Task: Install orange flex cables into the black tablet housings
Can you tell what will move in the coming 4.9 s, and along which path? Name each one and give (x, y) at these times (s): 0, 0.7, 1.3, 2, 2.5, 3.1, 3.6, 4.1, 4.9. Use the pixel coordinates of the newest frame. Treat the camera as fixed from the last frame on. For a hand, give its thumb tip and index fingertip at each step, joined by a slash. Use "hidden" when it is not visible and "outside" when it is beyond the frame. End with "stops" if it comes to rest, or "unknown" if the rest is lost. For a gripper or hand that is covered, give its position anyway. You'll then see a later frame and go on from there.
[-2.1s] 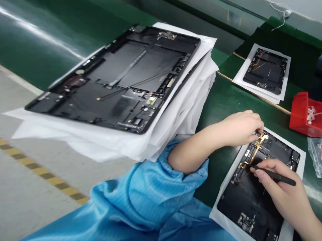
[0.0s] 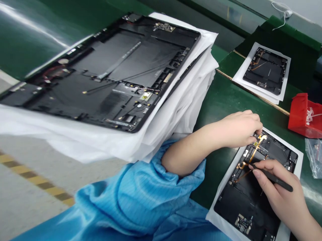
black tweezers: (272, 177) (268, 177) (273, 173) (263, 176) (267, 176) (270, 169) (268, 168) (268, 167) (288, 156)
left hand: (253, 139)/(256, 136) (253, 138)/(256, 138) (251, 138)/(254, 135) (251, 139)/(254, 135) (250, 140)/(254, 135) (249, 141)/(253, 137) (248, 143)/(254, 139) (247, 144)/(254, 138) (245, 145)/(254, 138)
right hand: (256, 173)/(254, 172) (254, 173)/(253, 172) (258, 168)/(258, 164) (252, 169)/(252, 166) (256, 169)/(255, 165) (257, 163)/(257, 159) (257, 163)/(257, 159) (257, 163)/(256, 159) (284, 150)/(277, 145)

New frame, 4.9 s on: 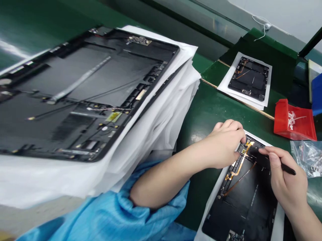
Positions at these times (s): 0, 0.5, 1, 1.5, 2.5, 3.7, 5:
black tweezers: (276, 162) (260, 163) (254, 176) (253, 177) hidden (291, 169) (265, 177)
left hand: (234, 154)/(243, 146) (233, 153)/(241, 144) (233, 152)/(240, 144) (235, 151)/(242, 142) (235, 164)/(237, 167) (243, 182)/(247, 163) (239, 181)/(244, 168)
right hand: (271, 156)/(265, 151) (255, 154)/(250, 153) (258, 163)/(250, 160) (264, 168)/(251, 162) (264, 174)/(251, 163) (317, 173)/(277, 165) (252, 171)/(248, 167)

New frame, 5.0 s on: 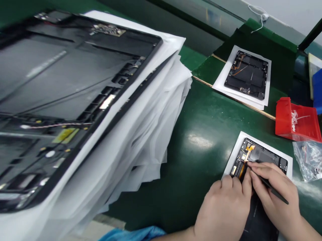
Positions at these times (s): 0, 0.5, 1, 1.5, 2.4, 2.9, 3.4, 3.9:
black tweezers: (269, 185) (270, 184) (268, 183) (274, 184) (278, 186) (275, 187) (278, 187) (280, 184)
left hand: (240, 188)/(245, 173) (239, 189)/(246, 172) (239, 189)/(245, 173) (244, 186)/(247, 170) (245, 184)/(246, 170) (245, 182)/(246, 171) (243, 182)/(245, 171) (243, 179)/(245, 169)
right hand: (254, 178)/(250, 174) (256, 177)/(252, 175) (256, 177)/(250, 174) (260, 178)/(255, 176) (262, 180)/(258, 177) (262, 180)/(258, 177) (263, 180)/(259, 178) (265, 177)/(263, 178)

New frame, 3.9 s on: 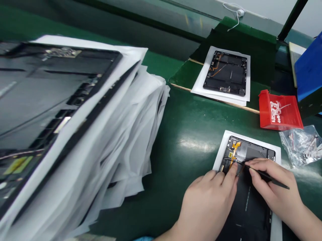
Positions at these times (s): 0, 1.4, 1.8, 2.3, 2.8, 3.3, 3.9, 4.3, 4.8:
black tweezers: (267, 176) (266, 175) (264, 176) (255, 165) (250, 162) stops
left hand: (232, 177)/(234, 166) (225, 170)/(225, 162) (224, 170)/(227, 160) (225, 171)/(226, 162) (229, 175)/(230, 165) stops
right hand: (253, 172)/(250, 173) (253, 171)/(249, 172) (251, 172)/(246, 170) (244, 164)/(238, 159) (239, 161)/(233, 160) (240, 164)/(234, 161) stops

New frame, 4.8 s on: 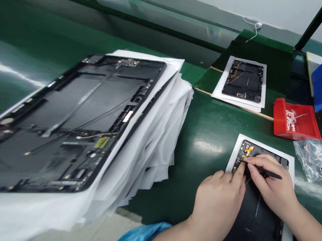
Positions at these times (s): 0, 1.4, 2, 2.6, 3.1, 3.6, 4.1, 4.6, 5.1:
left hand: (240, 177)/(242, 167) (239, 176)/(241, 165) (237, 177)/(240, 166) (228, 164)/(231, 161) (234, 158)/(235, 162) (236, 159)/(235, 162) (236, 158)/(235, 162) (236, 159)/(234, 162) (239, 159)/(234, 162)
right hand: (252, 167)/(245, 165) (253, 169)/(246, 167) (253, 169)/(246, 165) (252, 171)/(246, 167) (254, 171)/(248, 168) (256, 170)/(250, 168) (257, 170)/(251, 168) (256, 170)/(249, 167) (258, 170)/(252, 169)

